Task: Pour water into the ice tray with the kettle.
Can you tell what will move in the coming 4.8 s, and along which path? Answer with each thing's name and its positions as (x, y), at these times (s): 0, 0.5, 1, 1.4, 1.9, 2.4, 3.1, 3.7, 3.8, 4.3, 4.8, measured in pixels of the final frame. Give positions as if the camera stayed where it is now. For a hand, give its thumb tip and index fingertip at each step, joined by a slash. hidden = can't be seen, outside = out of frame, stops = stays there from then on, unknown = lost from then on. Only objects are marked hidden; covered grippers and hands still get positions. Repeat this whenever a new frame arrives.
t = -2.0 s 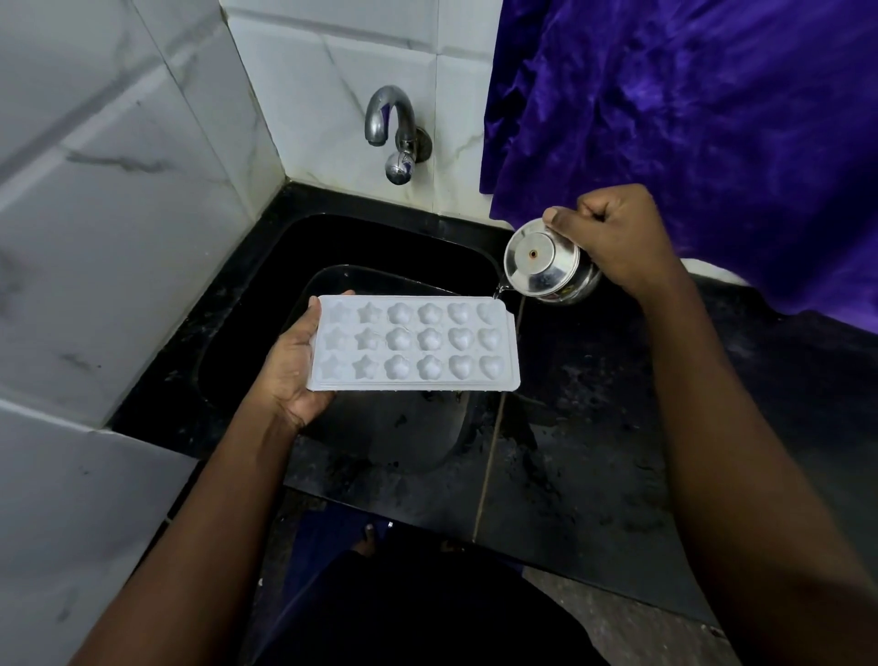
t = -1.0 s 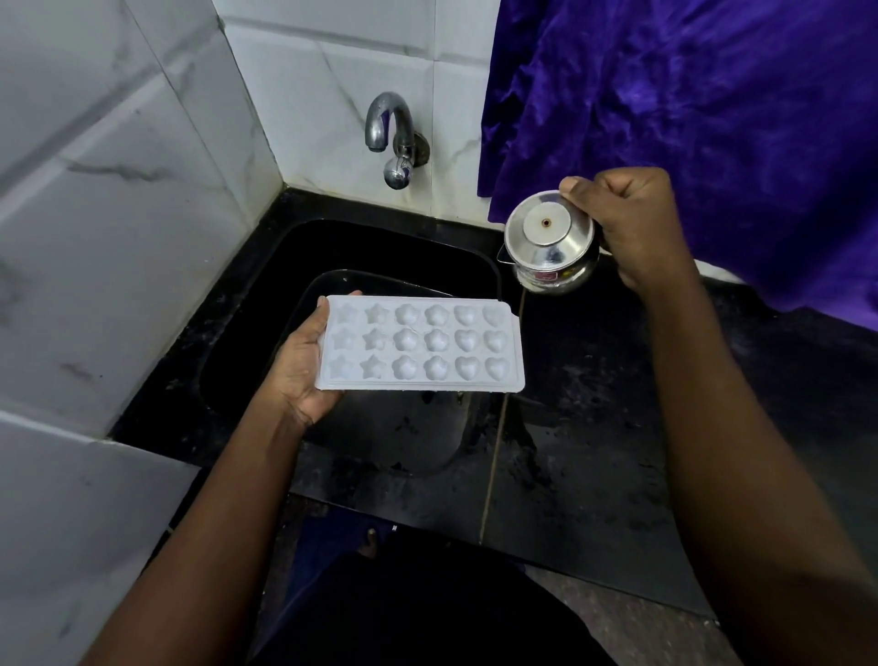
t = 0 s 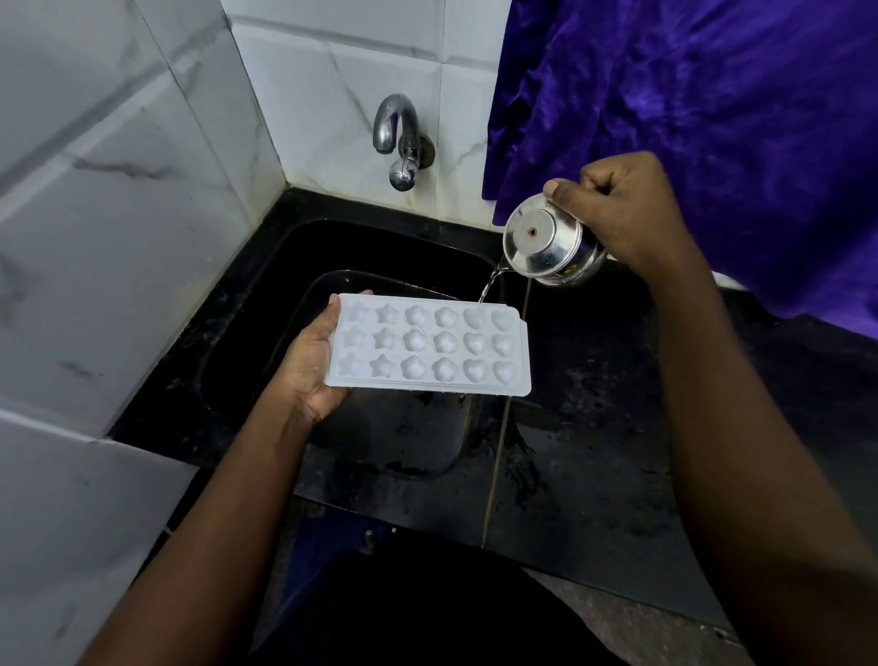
white ice tray: (429, 345) (435, 348) (440, 349) (440, 349) (442, 350) (448, 351) (447, 353) (459, 354) stops
small steel kettle: (553, 240) (538, 236) (521, 256) (527, 249) (524, 237) (495, 257) (504, 238) (479, 246) (477, 251) (478, 229) (465, 218)
left hand: (338, 295)/(376, 300) (347, 296)/(384, 301) (350, 297)/(387, 303) (349, 298)/(387, 303) (351, 298)/(388, 304) (358, 299)/(392, 304) (358, 300)/(393, 307) (369, 301)/(408, 309) (370, 299)/(414, 312) (364, 298)/(401, 308) (367, 297)/(406, 306)
right hand: (550, 185)/(600, 219) (548, 174)/(585, 216) (510, 201)/(565, 229) (515, 192)/(569, 222) (531, 176)/(582, 214) (480, 204)/(537, 231) (503, 178)/(552, 218) (466, 188)/(524, 216) (460, 196)/(516, 219) (461, 167)/(517, 200) (460, 146)/(518, 187)

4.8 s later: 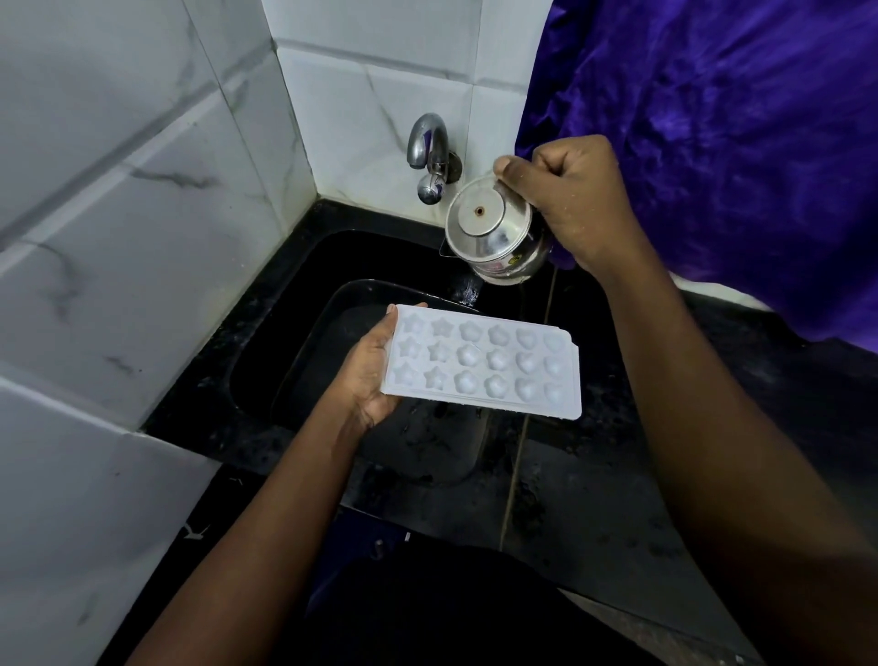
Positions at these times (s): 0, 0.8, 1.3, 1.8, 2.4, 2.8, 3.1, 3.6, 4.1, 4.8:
white ice tray: (483, 360) (485, 361) (480, 357) (483, 351) (481, 353) (477, 351) (474, 348) (474, 347) (466, 348) (466, 346)
small steel kettle: (497, 231) (474, 248) (476, 251) (464, 281) (467, 274) (486, 260) (488, 281) (487, 276) (514, 271) (519, 287)
right hand: (495, 163)/(550, 202) (455, 191)/(510, 220) (472, 186)/(524, 226) (443, 231)/(500, 251) (453, 217)/(509, 241) (480, 195)/(538, 232) (469, 231)/(526, 253) (468, 226)/(525, 249) (515, 210)/(563, 249) (504, 235)/(553, 264)

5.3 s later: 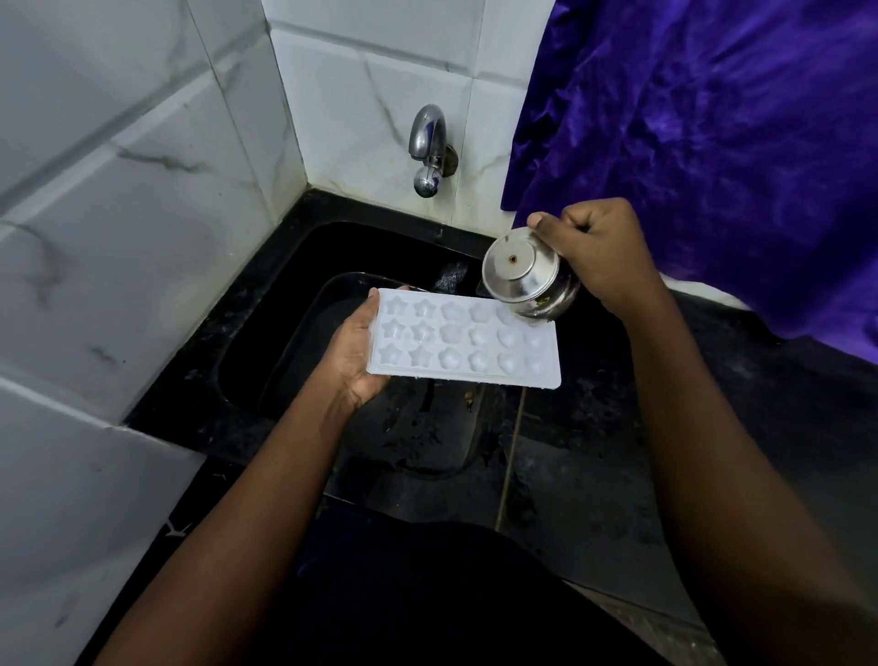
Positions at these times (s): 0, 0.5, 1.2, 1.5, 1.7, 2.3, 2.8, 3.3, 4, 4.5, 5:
white ice tray: (464, 336) (462, 336) (458, 332) (452, 334) (452, 334) (453, 333) (450, 326) (451, 327) (435, 329) (424, 326) (425, 327)
small steel kettle: (530, 273) (541, 288) (545, 282) (566, 282) (557, 296) (554, 291) (594, 290) (576, 299) (574, 293) (544, 311) (551, 306)
left hand: (379, 289)/(414, 298) (377, 288)/(413, 297) (373, 285)/(410, 294) (367, 288)/(405, 296) (367, 288)/(405, 296) (367, 286)/(403, 294) (363, 283)/(407, 290) (365, 281)/(403, 288) (345, 286)/(380, 290) (333, 284)/(370, 288) (334, 285)/(370, 288)
right hand: (532, 218)/(576, 256) (530, 245)/(575, 272) (543, 231)/(589, 264) (568, 229)/(610, 265) (548, 254)/(594, 281) (542, 249)/(587, 277) (600, 245)/(636, 280) (567, 259)/(610, 289) (574, 249)/(615, 282) (529, 280)/(579, 300) (545, 265)/(588, 295)

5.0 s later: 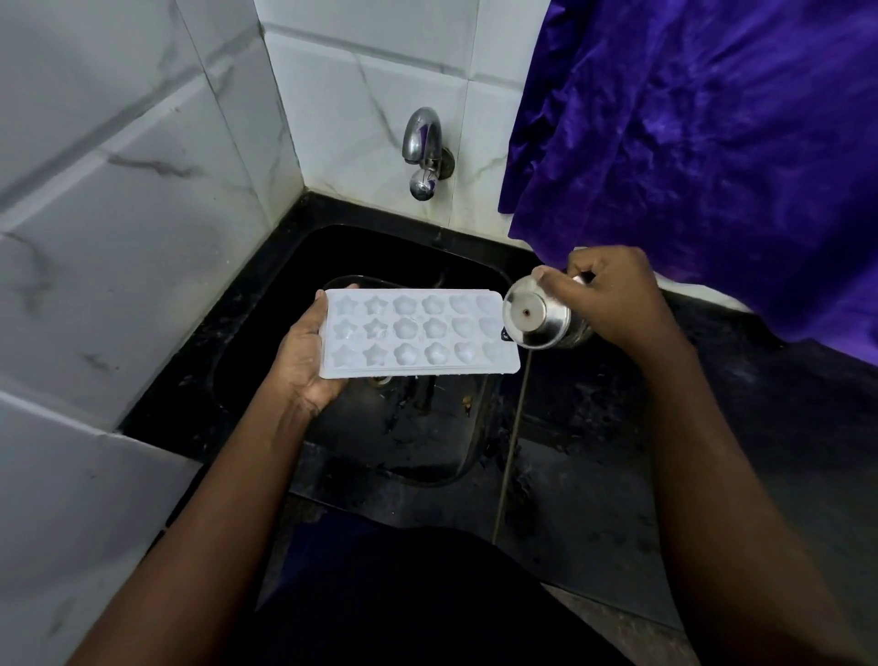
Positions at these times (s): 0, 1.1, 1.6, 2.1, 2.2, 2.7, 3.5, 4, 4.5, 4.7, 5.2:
white ice tray: (420, 332) (431, 334) (428, 332) (426, 331) (427, 332) (431, 331) (433, 328) (438, 333) stops
small steel kettle: (546, 312) (532, 304) (509, 295) (495, 299) (494, 299) (485, 283) (469, 297) (436, 308) (430, 305) (432, 297) (401, 294)
left hand: (327, 290)/(364, 293) (338, 292)/(375, 296) (336, 291)/(373, 295) (333, 291)/(371, 296) (334, 291)/(372, 297) (339, 290)/(379, 295) (341, 285)/(378, 290) (347, 292)/(396, 298) stops
right hand: (539, 270)/(584, 301) (515, 266)/(567, 291) (499, 249)/(549, 283) (477, 260)/(530, 285) (478, 258)/(530, 283) (476, 235)/(526, 271) (452, 256)/(500, 282) (422, 269)/(468, 291) (409, 272)/(456, 291) (415, 256)/(464, 279) (381, 253)/(432, 274)

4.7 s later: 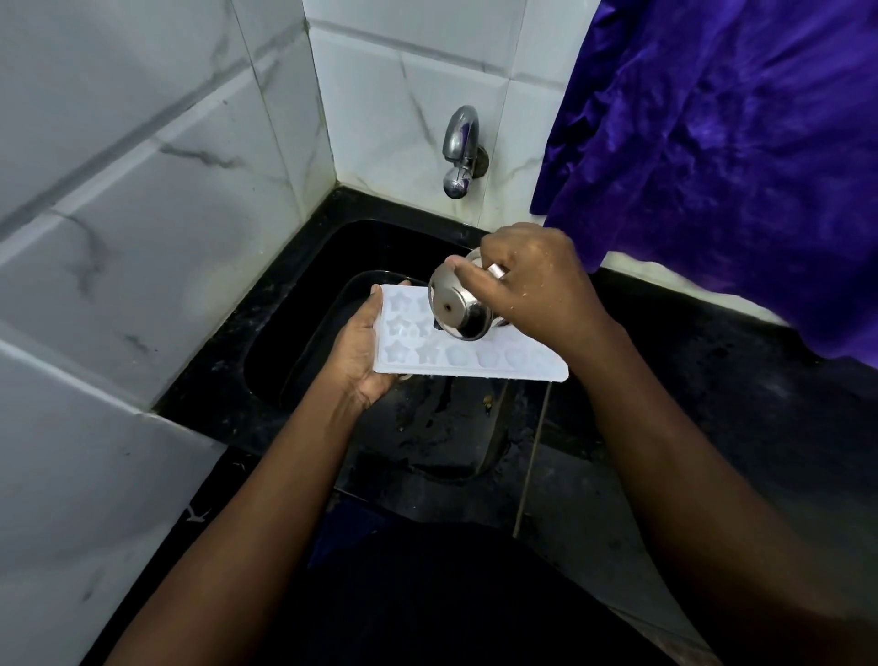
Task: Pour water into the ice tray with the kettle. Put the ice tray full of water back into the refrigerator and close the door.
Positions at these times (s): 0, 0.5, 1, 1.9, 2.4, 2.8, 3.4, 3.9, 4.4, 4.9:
white ice tray: (469, 332) (472, 328) (470, 330) (481, 330) (488, 327) (485, 327) (471, 353) (425, 401) (322, 528) outside
small steel kettle: (471, 295) (440, 291) (450, 273) (630, 265) (607, 299) (603, 301) (603, 301) (603, 301) (603, 301) hidden
left hand: (380, 286)/(427, 294) (386, 284)/(431, 296) (383, 281)/(428, 294) (403, 275)/(442, 284) (417, 271)/(447, 280) (413, 272)/(444, 281) (388, 301)/(420, 307) (317, 389)/(353, 379) (184, 574)/(232, 529) outside
right hand: (457, 254)/(506, 279) (425, 250)/(474, 272) (438, 231)/(490, 255) (676, 252)/(668, 263) (636, 288)/(626, 295) (647, 292)/(646, 309) (562, 354)/(538, 348) (507, 365)/(485, 366) (402, 445)/(381, 456) (261, 592)/(250, 606)

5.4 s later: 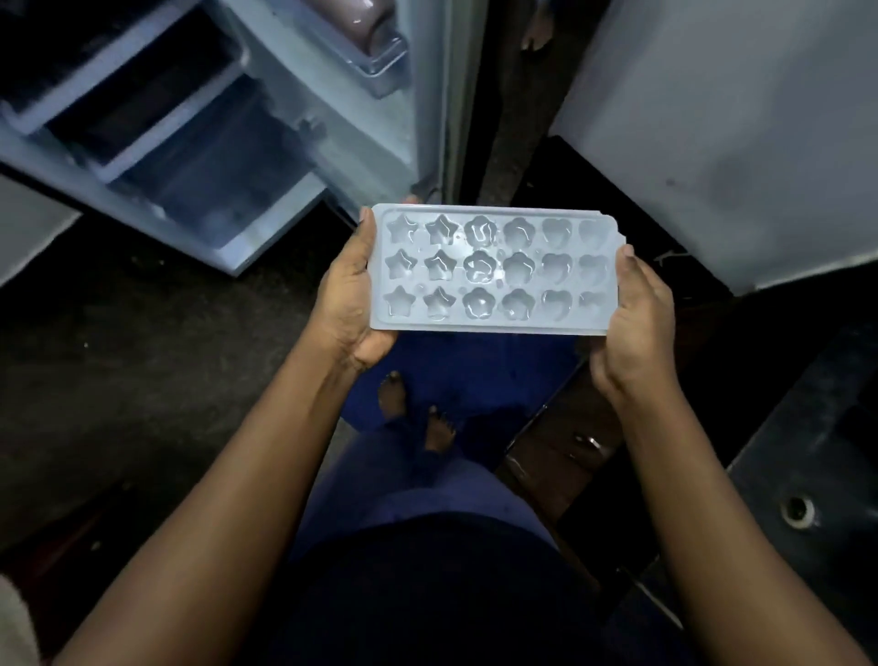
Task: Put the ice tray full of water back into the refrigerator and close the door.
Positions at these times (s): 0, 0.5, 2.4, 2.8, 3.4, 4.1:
white ice tray: (497, 269) (266, 278) hidden outside stops
left hand: (372, 218)/(424, 221) (128, 285)/(193, 265) unknown
right hand: (621, 254)/(587, 248) (365, 212)/(342, 221) unknown

